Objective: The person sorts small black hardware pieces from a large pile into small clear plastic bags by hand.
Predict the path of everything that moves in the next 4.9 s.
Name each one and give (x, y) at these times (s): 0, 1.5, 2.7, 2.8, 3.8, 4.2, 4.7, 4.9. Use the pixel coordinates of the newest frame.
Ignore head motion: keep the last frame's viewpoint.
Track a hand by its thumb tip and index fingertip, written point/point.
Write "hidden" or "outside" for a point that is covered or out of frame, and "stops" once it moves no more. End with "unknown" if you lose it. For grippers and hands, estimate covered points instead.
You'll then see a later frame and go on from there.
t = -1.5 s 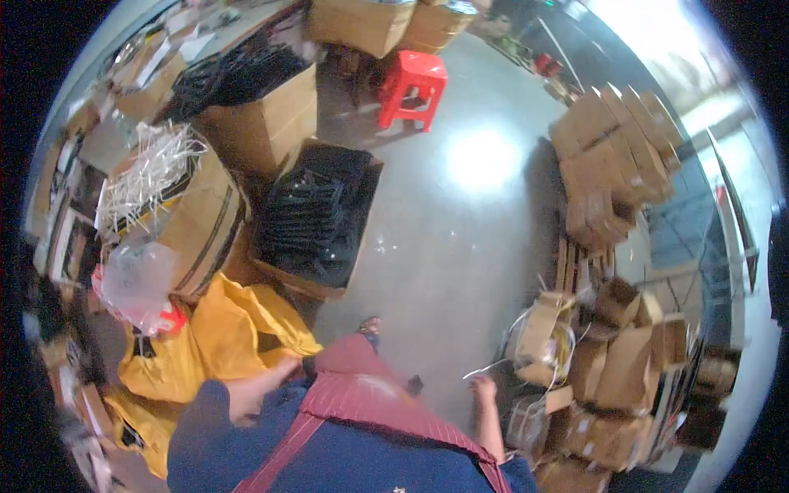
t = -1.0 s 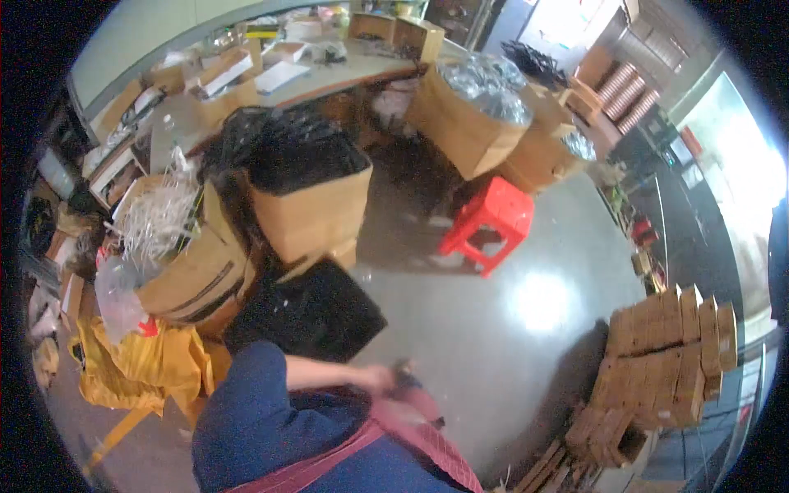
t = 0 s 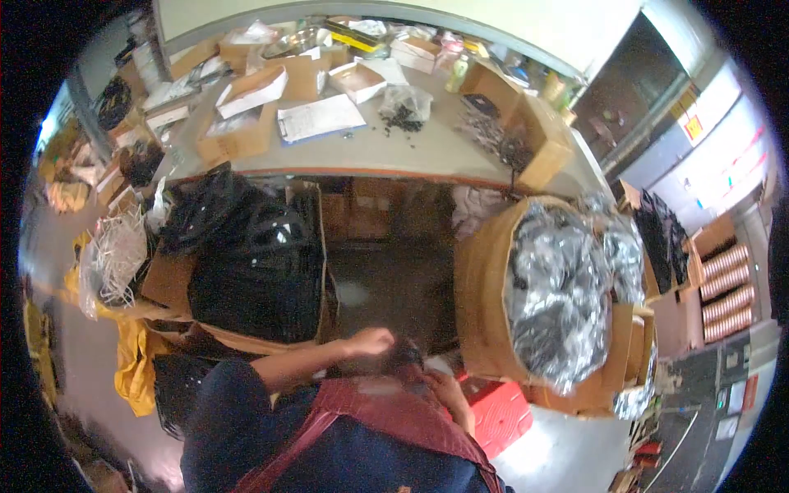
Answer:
small clear plastic bag: hidden (369, 142) (404, 96) (405, 95) (405, 102) hidden hidden hidden
left hand: (393, 348)/(392, 341) (367, 148)/(371, 151) (398, 94)/(395, 96) (398, 94)/(396, 95) (399, 101)/(397, 101) (360, 117)/(359, 116) (351, 100)/(349, 99) (353, 94)/(350, 96)
right hand: (425, 380)/(423, 371) (377, 140)/(374, 143) (410, 100)/(406, 96) (410, 100)/(407, 96) (404, 106)/(405, 106) (470, 134)/(468, 134) (424, 144)/(422, 142) (432, 151)/(429, 150)

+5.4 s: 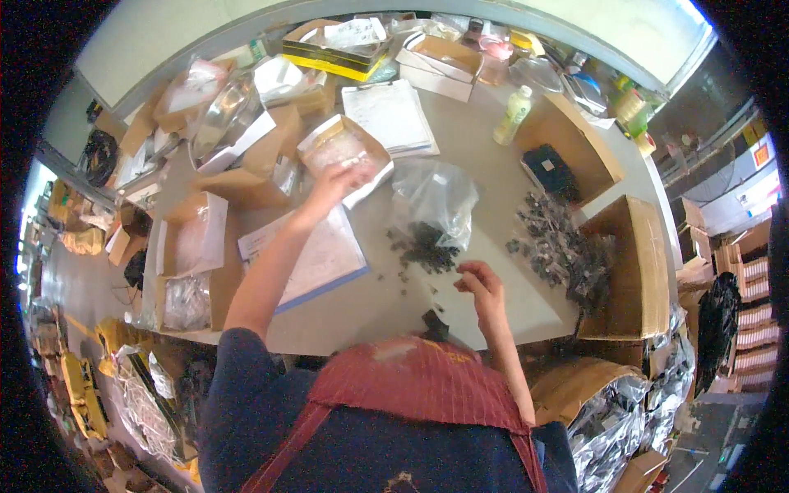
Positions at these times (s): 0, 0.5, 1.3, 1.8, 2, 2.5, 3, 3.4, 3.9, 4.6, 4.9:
small clear plastic bag: (357, 164) (394, 271) (377, 297) (395, 307) (410, 298) (409, 304) (393, 303) (388, 304) (387, 303) (402, 300) (410, 298)
left hand: (359, 169)/(368, 170) (404, 274)/(405, 281) (378, 291)/(373, 295) (401, 309)/(393, 302) (408, 309)/(404, 296) (403, 308)/(403, 293) (402, 311)/(391, 303) (405, 307)/(394, 302) (405, 310)/(390, 305) (416, 306)/(404, 303) (425, 303)/(410, 300)
right hand: (469, 275)/(467, 265) (425, 278)/(425, 270) (448, 305)/(449, 293) (440, 291)/(435, 285) (428, 295)/(421, 290) (425, 312)/(408, 301) (410, 279)/(404, 271) (401, 300)/(393, 288) (391, 277)/(383, 271) (450, 272)/(457, 261) (453, 277)/(460, 268)

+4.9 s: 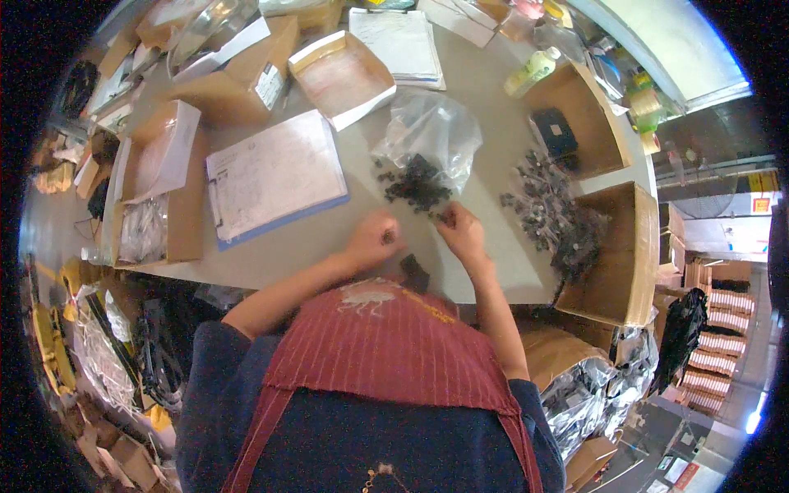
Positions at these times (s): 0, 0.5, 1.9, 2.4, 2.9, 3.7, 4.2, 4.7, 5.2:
small clear plastic bag: (390, 237) (391, 236) (392, 240) (390, 249) (398, 228) (407, 232) (411, 231) (418, 233) (415, 236)
left hand: (406, 245)/(389, 239) (403, 248)/(401, 231) (389, 234)/(387, 231) (390, 238)/(387, 237) (382, 219)/(388, 217) (396, 233)/(392, 216) (393, 231)/(389, 215) (403, 243)/(398, 216) (403, 245)/(402, 225)
right hand: (439, 221)/(448, 213) (402, 242)/(401, 224) (401, 248)/(407, 237) (405, 256)/(406, 245) (406, 245)/(408, 237) (424, 243)/(425, 222) (422, 254)/(432, 222) (421, 249)/(433, 221) (417, 251)/(421, 228)

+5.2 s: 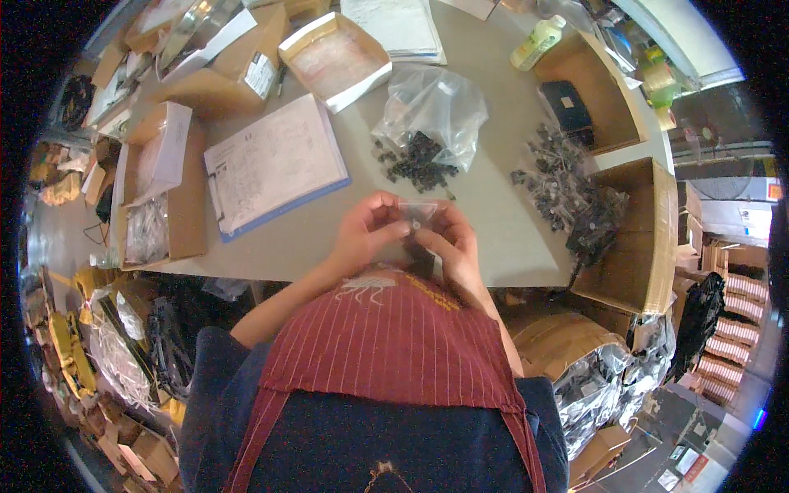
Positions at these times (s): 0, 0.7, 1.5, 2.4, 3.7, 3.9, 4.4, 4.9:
small clear plastic bag: (418, 219) (440, 221) hidden hidden hidden hidden hidden hidden
small clear plastic bag: hidden hidden (335, 51) (385, 164) (379, 227) (380, 221) (391, 221) (395, 224)
left hand: (405, 229)/(404, 208) (402, 211)/(401, 214) (330, 62)/(339, 57) (393, 162)/(374, 155) (393, 236)/(386, 226) (398, 230)/(388, 222) (399, 231)/(401, 215) (413, 233)/(414, 211)
right hand: (420, 235)/(423, 210) (450, 216)/(448, 206) (491, 229)/(491, 213) (444, 209)/(446, 185) (448, 193)/(449, 187) (437, 204)/(438, 194) (403, 225)/(396, 216) (405, 221)/(401, 211)

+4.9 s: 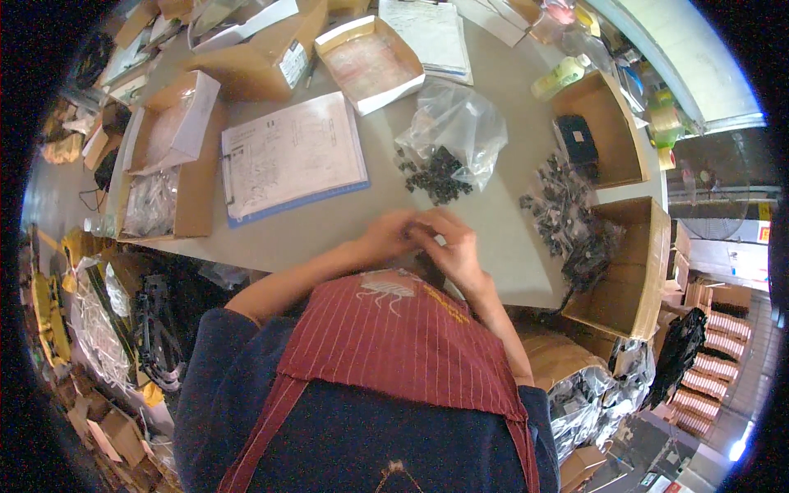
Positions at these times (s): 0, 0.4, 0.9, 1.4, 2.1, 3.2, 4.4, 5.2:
small clear plastic bag: (409, 232) (412, 232) (404, 216) (413, 212) (415, 212) (416, 232) (414, 233) (422, 228)
left hand: (424, 243)/(426, 222) (424, 241)/(423, 226) (424, 229)/(405, 225) (422, 168)/(421, 190) (434, 216)/(425, 218) (433, 243)/(417, 235) (432, 246)/(418, 239) (421, 231)/(424, 221)
right hand: (421, 230)/(419, 220) (427, 250)/(414, 238) (472, 210)/(472, 189) (458, 220)/(455, 200) (466, 235)/(462, 223) (451, 222)/(451, 207) (448, 221)/(455, 216) (434, 237)/(436, 227)

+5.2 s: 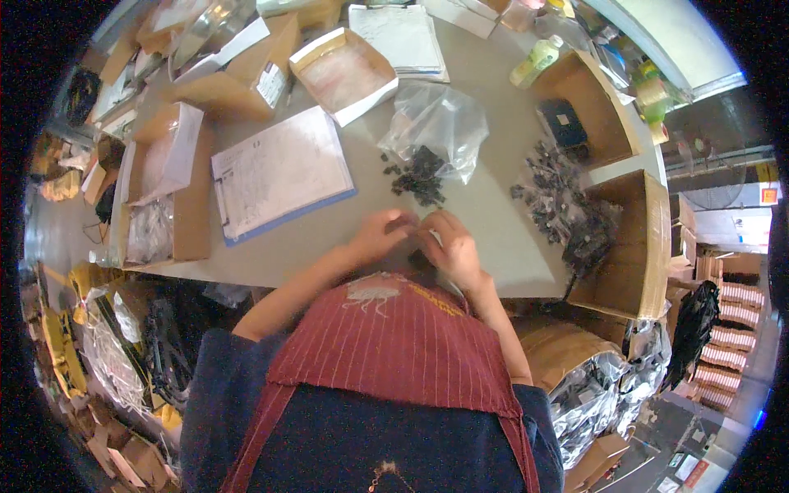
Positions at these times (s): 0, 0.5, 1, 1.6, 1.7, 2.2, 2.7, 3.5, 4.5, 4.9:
small clear plastic bag: (412, 229) (412, 233) (440, 217) hidden hidden hidden hidden hidden hidden hidden
small clear plastic bag: hidden hidden hidden hidden (344, 78) (387, 110) (415, 141) (416, 176) (421, 219) (428, 214)
left hand: (412, 233)/(415, 223) (405, 232)/(403, 223) (408, 174)/(406, 168) (345, 83)/(346, 78) (344, 78)/(346, 74) (366, 98)/(371, 96) (360, 90)/(353, 99) (360, 101)/(354, 85) (422, 217)/(411, 210) (425, 226)/(408, 212)
right hand: (424, 237)/(425, 227) (419, 232)/(421, 228) (454, 215)/(451, 219) (460, 227)/(458, 223) (461, 227)/(460, 222) (432, 189)/(431, 181) (423, 151)/(419, 148) (433, 176)/(431, 168) (424, 229)/(422, 209) (434, 229)/(424, 207)

